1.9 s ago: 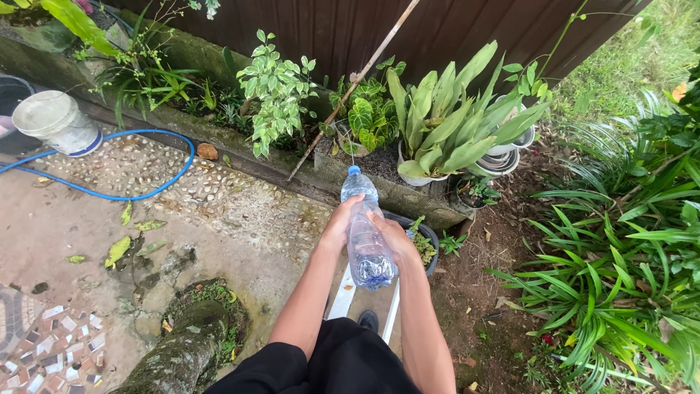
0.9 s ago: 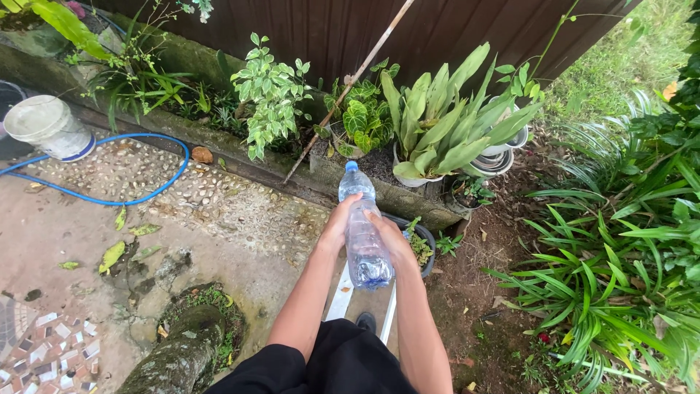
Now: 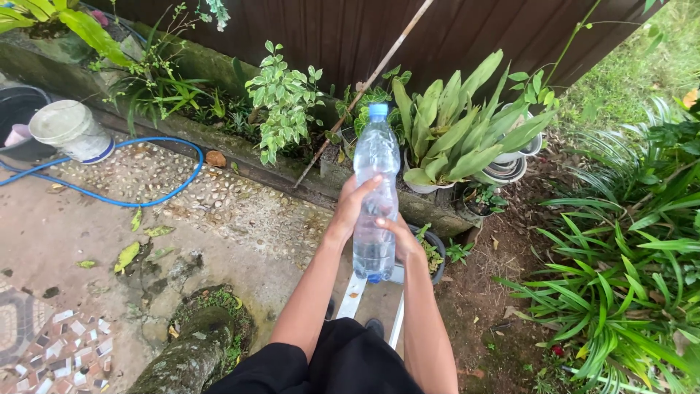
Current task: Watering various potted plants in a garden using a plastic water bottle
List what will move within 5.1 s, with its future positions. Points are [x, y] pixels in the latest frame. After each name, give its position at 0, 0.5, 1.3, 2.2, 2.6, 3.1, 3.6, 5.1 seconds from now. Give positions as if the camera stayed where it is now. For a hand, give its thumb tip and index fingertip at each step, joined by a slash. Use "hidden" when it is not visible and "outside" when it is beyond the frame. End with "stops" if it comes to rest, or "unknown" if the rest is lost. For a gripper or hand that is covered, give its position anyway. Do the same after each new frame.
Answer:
clear plastic water bottle with blue cap: [375, 195] [377, 195] [367, 224] [365, 225] [370, 228] [375, 230] [366, 231] [359, 237]
left hand: [390, 178]/[388, 172] [400, 178]/[394, 173] [392, 193]/[378, 209] [387, 193]/[374, 208] [392, 196]/[376, 209] [397, 199]/[383, 215] [392, 200]/[374, 213] [372, 207]/[368, 220]
right hand: [370, 216]/[377, 196] [370, 212]/[379, 194] [363, 202]/[359, 216] [363, 203]/[360, 217] [368, 205]/[366, 219] [370, 206]/[370, 224] [363, 209]/[362, 224] [359, 216]/[357, 231]

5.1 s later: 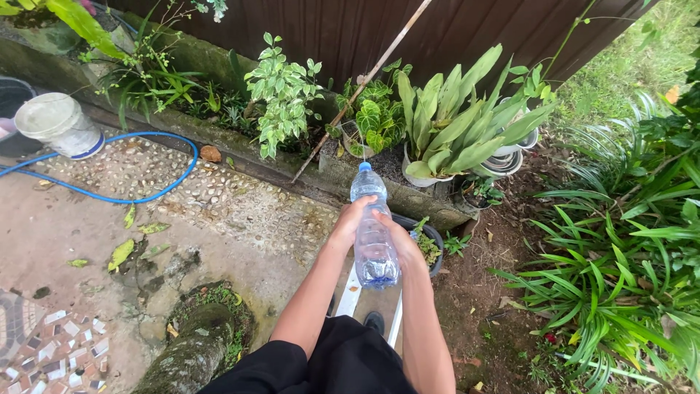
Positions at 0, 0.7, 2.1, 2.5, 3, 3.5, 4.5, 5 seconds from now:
clear plastic water bottle with blue cap: [372, 228] [374, 226] [396, 229] [402, 229] [407, 229] [404, 221] [388, 222] [389, 218]
left hand: [385, 198]/[379, 211] [389, 194]/[380, 208] [420, 200]/[399, 210] [426, 200]/[407, 212] [419, 203]/[412, 212] [422, 194]/[412, 207] [408, 193]/[395, 209] [410, 187]/[397, 202]
right hand: [371, 207]/[368, 222] [371, 202]/[368, 219] [392, 209]/[390, 222] [398, 209]/[394, 224] [405, 208]/[399, 224] [397, 201]/[394, 218] [382, 204]/[380, 220] [384, 199]/[380, 214]

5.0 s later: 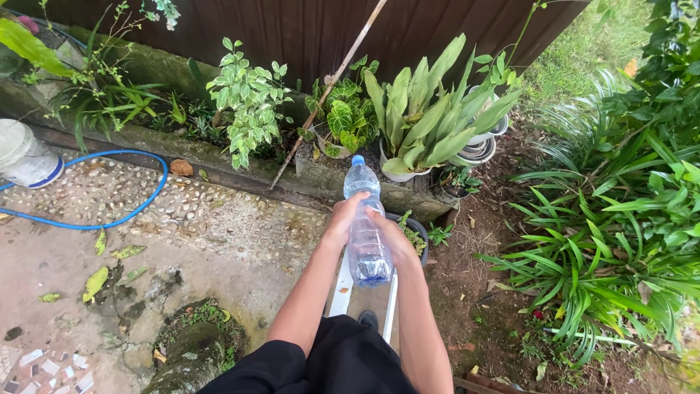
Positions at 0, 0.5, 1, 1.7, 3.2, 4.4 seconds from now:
clear plastic water bottle with blue cap: [366, 223] [363, 226] [359, 225] [369, 224] [376, 206] [403, 235]
left hand: [383, 192]/[373, 207] [383, 193]/[369, 209] [374, 192]/[364, 208] [390, 192]/[375, 208] [393, 184]/[382, 190] [428, 210]/[415, 223]
right hand: [359, 205]/[358, 219] [358, 209]/[358, 222] [352, 207]/[351, 221] [363, 208]/[361, 222] [384, 203]/[372, 212] [409, 217]/[400, 226]

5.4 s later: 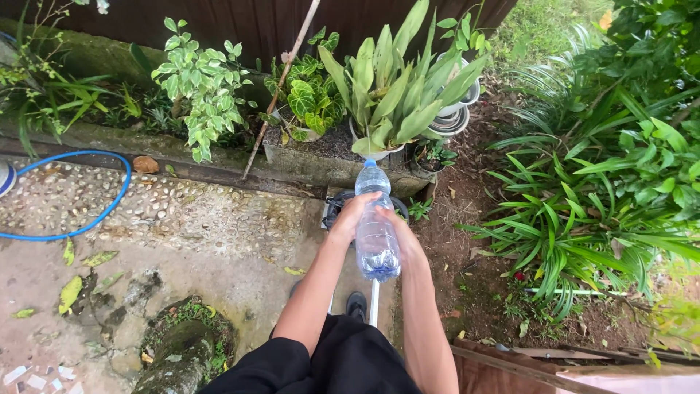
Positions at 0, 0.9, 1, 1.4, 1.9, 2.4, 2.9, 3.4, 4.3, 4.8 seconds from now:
clear plastic water bottle with blue cap: [375, 222] [388, 226] [386, 226] [385, 231] [392, 237] [395, 243] [387, 240] [387, 244] [388, 231] [391, 229]
left hand: [389, 194]/[384, 206] [411, 197]/[399, 208] [406, 197]/[394, 209] [405, 203]/[393, 215] [407, 208]/[396, 218] [402, 212]/[397, 223] [389, 206]/[385, 216] [392, 214]/[388, 224] [395, 198]/[392, 209] [402, 196]/[396, 208]
right hand: [374, 200]/[370, 213] [388, 206]/[385, 221] [384, 206]/[380, 219] [384, 212]/[380, 225] [393, 214]/[388, 226] [395, 220]/[388, 231] [384, 219]/[380, 233] [385, 223]/[382, 237] [385, 217]/[382, 229] [389, 212]/[384, 225]

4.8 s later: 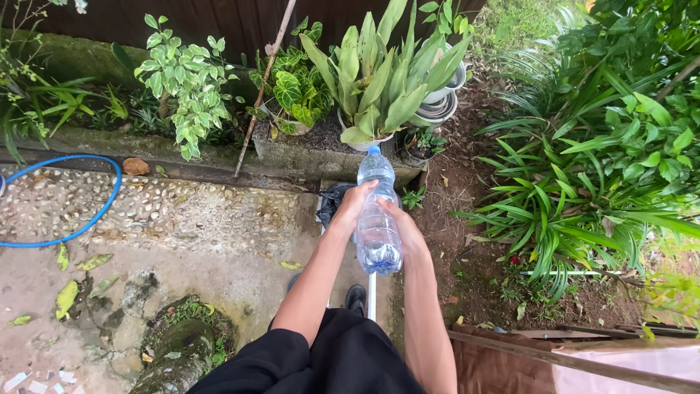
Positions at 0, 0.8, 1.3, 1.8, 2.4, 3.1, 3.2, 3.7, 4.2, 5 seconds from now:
clear plastic water bottle with blue cap: [377, 212] [383, 222] [373, 226] [369, 227] [380, 231] [368, 232] [370, 234] [386, 235] [397, 235] [380, 221]
left hand: [387, 179]/[382, 192] [381, 190]/[379, 200] [373, 197]/[372, 207] [361, 199]/[359, 208] [377, 200]/[375, 210] [360, 204]/[359, 212] [365, 205]/[364, 213] [384, 205]/[381, 214] [402, 205]/[396, 213] [388, 190]/[381, 198]
right hand: [374, 195]/[370, 208] [381, 195]/[377, 212] [368, 205]/[365, 218] [368, 209]/[367, 221] [376, 211]/[374, 223] [362, 214]/[361, 223] [367, 214]/[366, 224] [382, 215]/[381, 227] [397, 214]/[393, 226] [376, 204]/[375, 214]

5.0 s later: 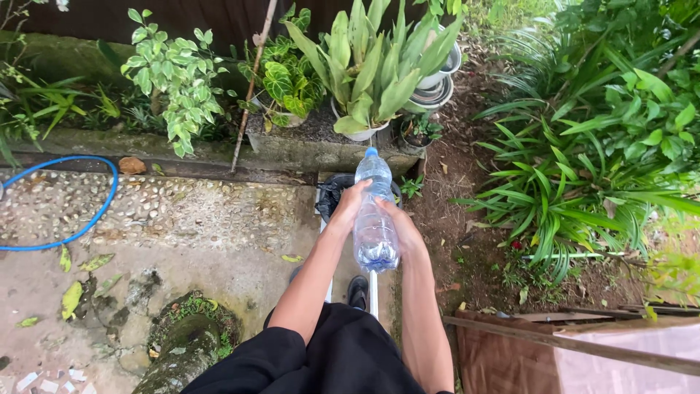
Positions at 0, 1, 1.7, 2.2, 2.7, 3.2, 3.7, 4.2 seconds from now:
clear plastic water bottle with blue cap: [374, 212] [367, 180] [414, 156] [430, 139] [446, 121] [435, 128] [439, 180] [454, 205]
left hand: [381, 180]/[375, 189] [379, 146]/[376, 156] [418, 123]/[412, 139] [454, 124]/[431, 125] [473, 125]/[456, 110] [463, 117]/[441, 111] [470, 144]/[443, 164] [462, 177]/[453, 189]
right hand: [369, 195]/[369, 205] [365, 164]/[365, 173] [410, 146]/[407, 151] [422, 155]/[425, 133] [430, 164]/[437, 120] [424, 163]/[424, 132] [432, 165]/[424, 177] [458, 180]/[449, 194]

